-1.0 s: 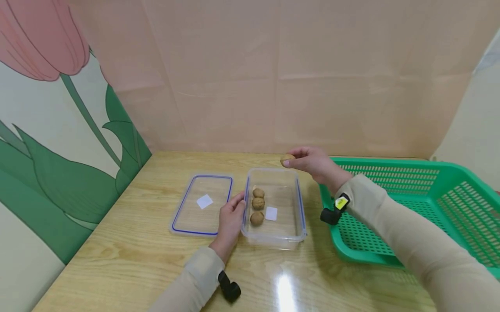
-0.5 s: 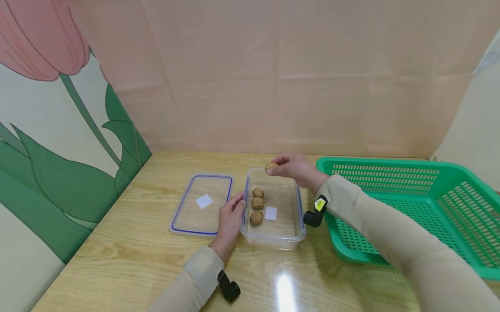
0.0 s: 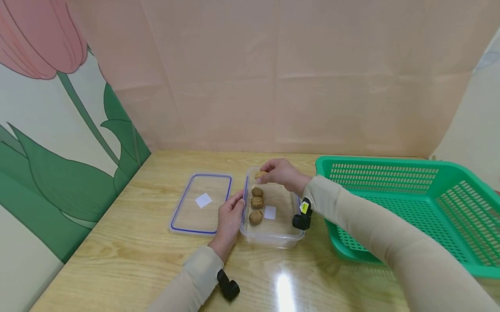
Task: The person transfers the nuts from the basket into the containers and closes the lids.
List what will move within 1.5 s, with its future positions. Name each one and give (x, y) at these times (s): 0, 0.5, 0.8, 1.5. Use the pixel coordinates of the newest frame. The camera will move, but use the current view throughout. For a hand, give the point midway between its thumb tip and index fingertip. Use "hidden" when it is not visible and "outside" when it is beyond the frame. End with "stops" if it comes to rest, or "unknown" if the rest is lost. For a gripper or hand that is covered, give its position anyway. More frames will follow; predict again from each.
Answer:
brown walnut: (260, 175) (254, 187) stops
right hand: (268, 176) (261, 188) (261, 190) (275, 164)

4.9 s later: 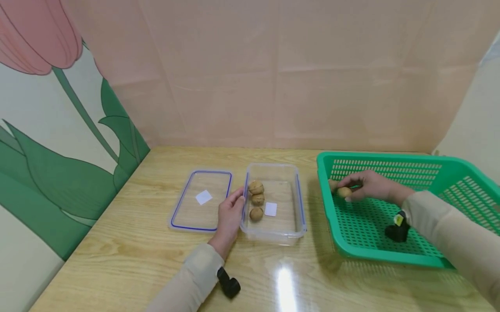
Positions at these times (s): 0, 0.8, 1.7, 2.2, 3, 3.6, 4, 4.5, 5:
brown walnut: (344, 192) (338, 161) (305, 154) (282, 161) (255, 187) (252, 198) (252, 202) stops
right hand: (352, 194) (346, 163) (313, 153) (290, 161) (263, 186) (258, 198) (259, 204) (258, 200) (264, 180)

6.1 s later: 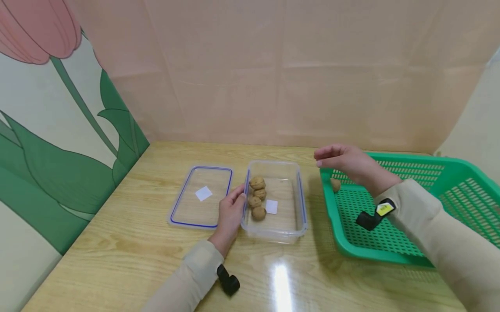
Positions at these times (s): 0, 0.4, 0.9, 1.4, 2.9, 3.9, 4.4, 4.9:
brown walnut: (335, 185) (335, 185) (335, 185) (336, 184) (338, 173) (336, 157) (329, 154) (314, 157)
right hand: (325, 160) (337, 164) (342, 174) (340, 181) (341, 171) (343, 155) (336, 151) (321, 154)

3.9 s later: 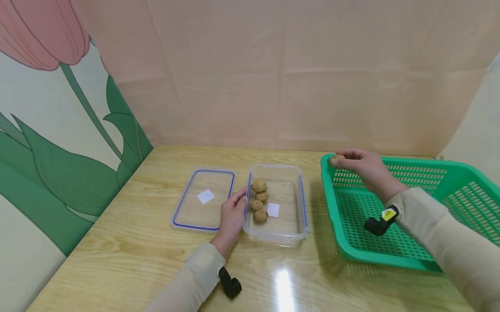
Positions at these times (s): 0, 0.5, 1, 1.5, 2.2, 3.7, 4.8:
brown walnut: (337, 159) (330, 157) (315, 160) (299, 163) (274, 176) (255, 195) (289, 216)
left hand: (256, 192) (256, 191) (256, 191) (256, 192) (256, 191) (257, 191) (201, 165)
right hand: (344, 158) (337, 154) (322, 157) (307, 160) (279, 173) (260, 198) (235, 158)

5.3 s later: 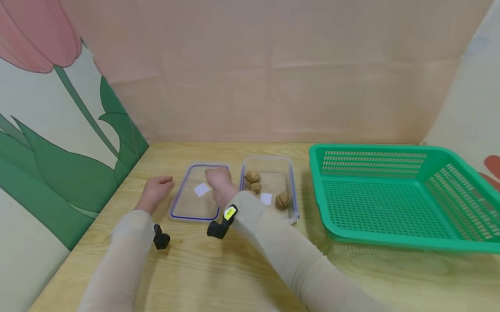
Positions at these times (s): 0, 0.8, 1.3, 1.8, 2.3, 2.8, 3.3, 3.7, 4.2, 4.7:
clear plastic lid with blue trim: (201, 192) (200, 191) (197, 192) (186, 178) (206, 163) (251, 163) (273, 147) (274, 140) (279, 141) (270, 149)
left hand: (181, 180) (185, 184) (184, 185) (170, 171) (185, 160) (228, 160) (248, 147) (248, 148) (247, 154) (236, 156)
right hand: (223, 170) (234, 187) (233, 187) (225, 174) (244, 156) (292, 158) (317, 147) (321, 148) (334, 144) (318, 151)

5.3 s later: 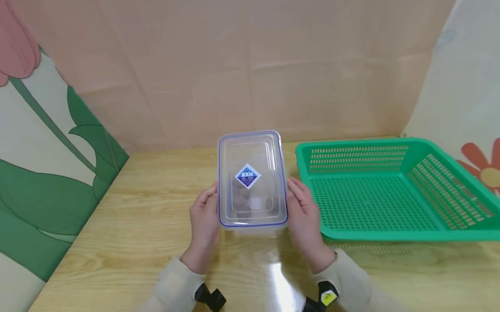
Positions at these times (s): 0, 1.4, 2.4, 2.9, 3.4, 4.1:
clear plastic lid with blue trim: (251, 179) (255, 189) stops
left hand: (227, 187) (236, 195) stops

